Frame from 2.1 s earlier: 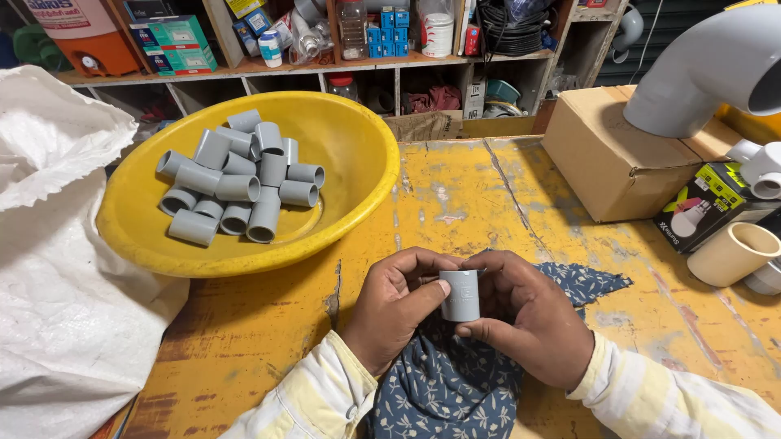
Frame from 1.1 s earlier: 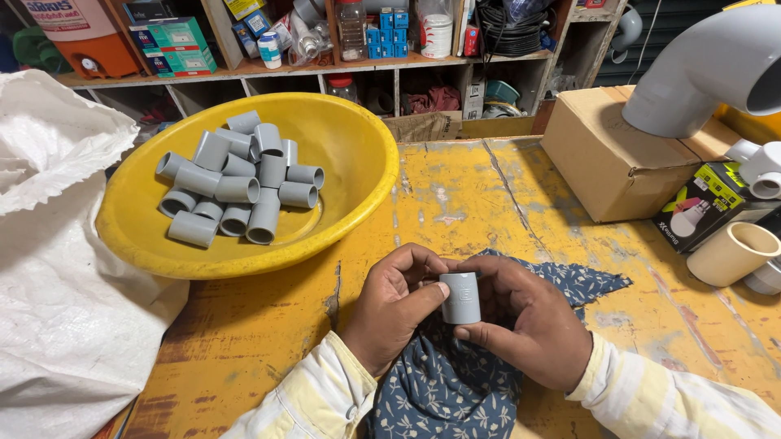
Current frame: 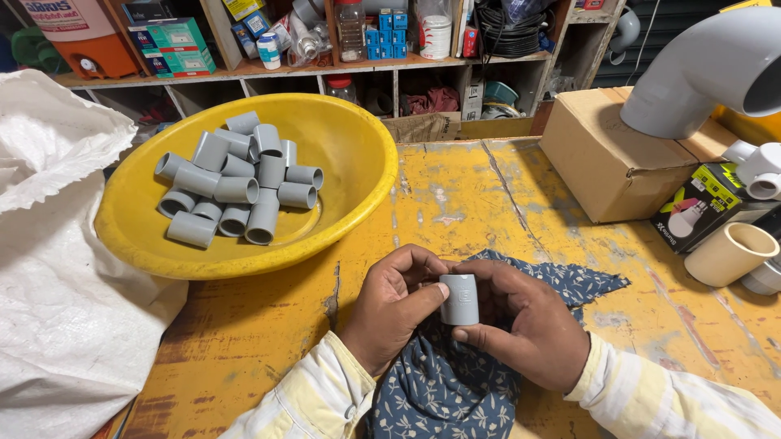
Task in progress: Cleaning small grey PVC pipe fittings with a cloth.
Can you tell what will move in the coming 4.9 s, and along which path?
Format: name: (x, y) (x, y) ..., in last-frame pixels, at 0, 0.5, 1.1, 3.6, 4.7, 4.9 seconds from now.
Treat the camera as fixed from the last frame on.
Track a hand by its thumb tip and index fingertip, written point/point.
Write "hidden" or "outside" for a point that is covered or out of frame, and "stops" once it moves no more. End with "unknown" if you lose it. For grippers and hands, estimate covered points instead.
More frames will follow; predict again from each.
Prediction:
small grey PVC coupling: (459, 299) (498, 291) (504, 287) hidden hidden hidden
small grey PVC coupling: (236, 189) (236, 189) (236, 189) (278, 139) (444, 260) (442, 266)
blue floral cloth: (454, 378) (463, 366) (472, 354) hidden (456, 332) (447, 361)
left hand: (442, 289)/(444, 275) (472, 331)/(458, 281) (475, 353)/(452, 266) unknown
right hand: (460, 337)/(452, 277) (508, 318)/(491, 272) (502, 313)/(507, 271) (276, 166)/(291, 141) (496, 291)/(488, 261) (441, 319)/(444, 234)

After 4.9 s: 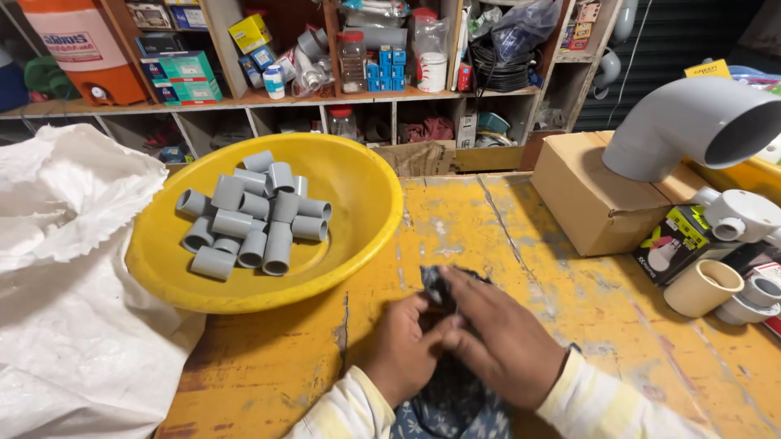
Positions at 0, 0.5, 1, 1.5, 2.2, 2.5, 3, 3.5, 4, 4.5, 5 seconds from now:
small grey PVC coupling: (443, 296) (439, 308) (440, 314) (420, 278) (415, 283) (450, 309) (447, 303) (444, 296) (429, 296) (419, 291) (409, 286)
blue floral cloth: (451, 384) (439, 371) (448, 343) (453, 362) (470, 359) (455, 374) (449, 348) (459, 359) (458, 353) (463, 344) (464, 332)
left hand: (451, 317)/(458, 305) (421, 293)/(433, 284) (414, 293)/(425, 280) (393, 280)/(402, 275) (404, 290)/(408, 264) (439, 308)/(441, 281) (423, 306)/(424, 275) (426, 299)/(431, 276) (435, 303)/(426, 280) (425, 302)/(422, 282) (416, 297)/(424, 285)
right hand: (445, 347)/(447, 273) (433, 360)/(439, 276) (434, 373)/(441, 281) (446, 358)/(450, 288) (485, 317)/(475, 297) (439, 362)/(456, 280) (432, 381)/(451, 290) (435, 362)/(446, 306) (433, 389)/(443, 298) (431, 387)/(451, 292) (418, 401)/(440, 305)

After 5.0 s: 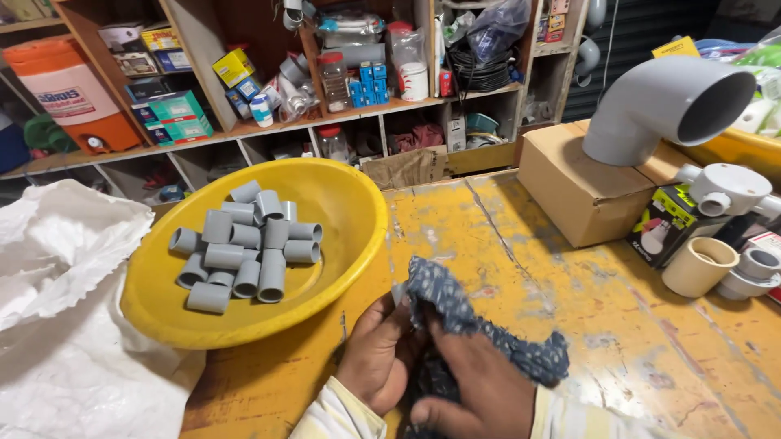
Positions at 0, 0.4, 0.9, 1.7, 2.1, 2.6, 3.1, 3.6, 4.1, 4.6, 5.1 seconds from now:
small grey PVC coupling: (402, 295) (406, 295) (412, 296) (416, 309) (418, 317) (424, 328) (435, 323) (412, 298) (426, 317) (435, 308) (422, 301)
blue floral cloth: (458, 335) (440, 345) (460, 365) (435, 340) (465, 349) (450, 389) (457, 391) (487, 366) (455, 394) (456, 387) (482, 387)
left hand: (408, 305)/(416, 292) (403, 296)/(412, 292) (388, 290)/(414, 285) (402, 301)/(417, 289) (397, 297)/(419, 305) (392, 293)/(411, 308) (421, 301)/(416, 315) (403, 300)/(407, 274) (415, 307)/(411, 298) (435, 315)/(436, 293) (465, 339)/(464, 317)
right hand: (417, 409)/(433, 311) (436, 366)/(443, 306) (479, 321)/(466, 289) (433, 371)/(436, 292) (472, 319)/(465, 310) (435, 341)/(419, 341) (445, 327)/(437, 337) (515, 265)/(492, 282) (455, 349)/(449, 336) (457, 316)/(443, 315) (465, 315)/(462, 311)

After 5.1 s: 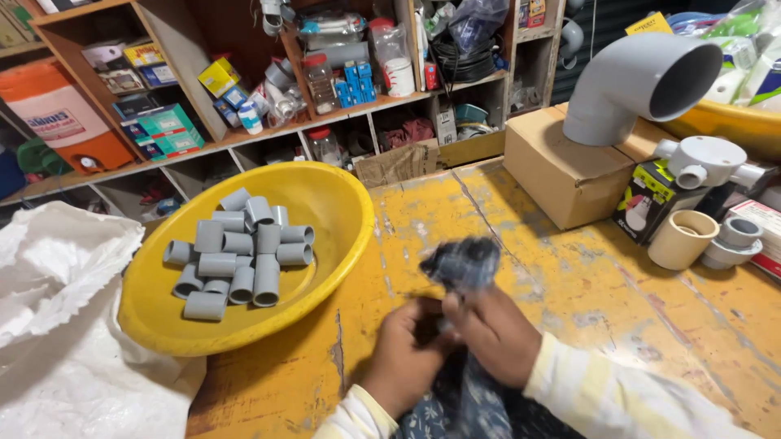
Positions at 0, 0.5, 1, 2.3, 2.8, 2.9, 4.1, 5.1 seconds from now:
small grey PVC coupling: (410, 299) (400, 294) (400, 293) (420, 301) (418, 305) (413, 299) (425, 313) (432, 312)
blue floral cloth: (470, 378) (465, 370) (443, 378) (462, 358) (459, 361) (451, 368) (456, 402) (463, 403)
left hand: (454, 333)/(452, 312) (384, 295)/(389, 281) (403, 301)/(404, 279) (430, 323)/(411, 290) (432, 322)/(414, 290) (424, 309)/(412, 286) (409, 297)/(421, 308) (420, 306)/(428, 302)
right hand: (448, 308)/(448, 306) (460, 314)/(461, 308) (437, 347)/(448, 330) (488, 261)/(477, 273) (466, 287)/(473, 307) (456, 296)/(461, 308) (437, 331)/(464, 313) (439, 336)/(432, 326)

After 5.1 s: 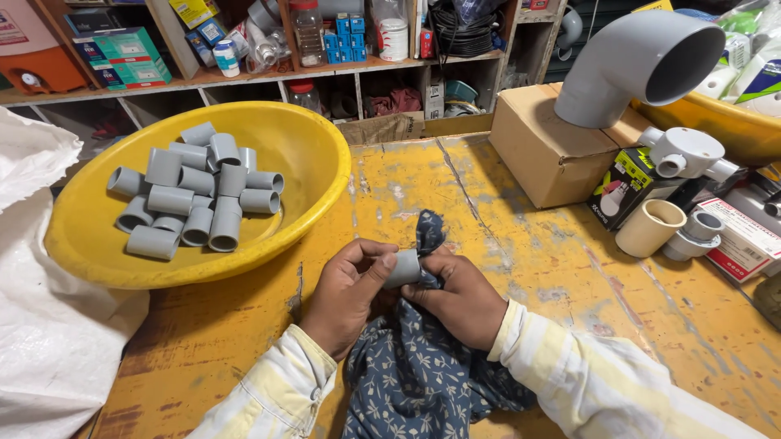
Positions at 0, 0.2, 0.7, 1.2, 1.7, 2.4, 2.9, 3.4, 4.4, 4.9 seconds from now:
small grey PVC coupling: (400, 267) (398, 262) (374, 250) (371, 245) (389, 260) (398, 254) (393, 250) (384, 270) (404, 254) (412, 257)
blue floral cloth: (421, 360) (421, 359) (420, 344) (406, 362) (421, 354) (428, 342) (436, 336) (425, 353) (429, 342) (428, 339)
left hand: (388, 259)/(398, 257) (399, 270)/(398, 251) (364, 249)/(370, 244) (374, 250)/(377, 235) (372, 248)/(386, 251) (397, 264)/(390, 244) (367, 239)/(387, 253) (356, 233)/(373, 263) (381, 249)/(389, 254) (407, 271)/(397, 237)
right hand: (404, 292)/(399, 283) (405, 285)/(394, 273) (429, 252)/(434, 258) (389, 304)/(396, 270) (422, 282)/(403, 259) (435, 268)/(426, 244) (454, 251)/(436, 256) (418, 299)/(408, 281) (440, 277)/(425, 273) (442, 264)/(424, 260)

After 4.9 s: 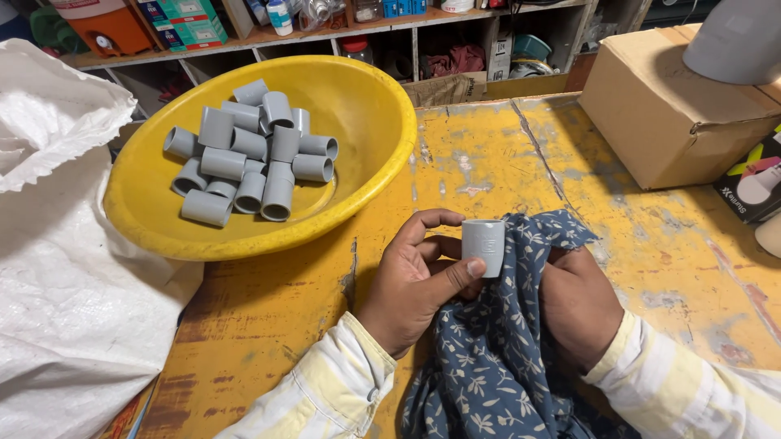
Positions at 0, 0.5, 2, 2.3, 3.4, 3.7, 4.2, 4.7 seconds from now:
small grey PVC coupling: (482, 248) (482, 250) (483, 250) (482, 250) (480, 253) (478, 250) (463, 247) (451, 223)
blue floral cloth: (494, 341) (492, 344) (495, 342) (490, 339) (495, 328) (490, 321) (498, 292) (487, 340)
left hand: (477, 264)/(463, 222) (475, 262)/(463, 224) (466, 262)/(472, 219) (465, 261)/(472, 220) (462, 260)/(470, 223) (469, 260)/(471, 220) (468, 259)/(457, 228) (462, 247)/(452, 208)
right hand: (515, 255)/(492, 249) (512, 257)/(487, 242) (512, 253)/(487, 254) (513, 253)/(486, 253) (509, 257)/(483, 257) (509, 258)/(484, 258) (502, 278)/(492, 248) (492, 273)/(479, 263)

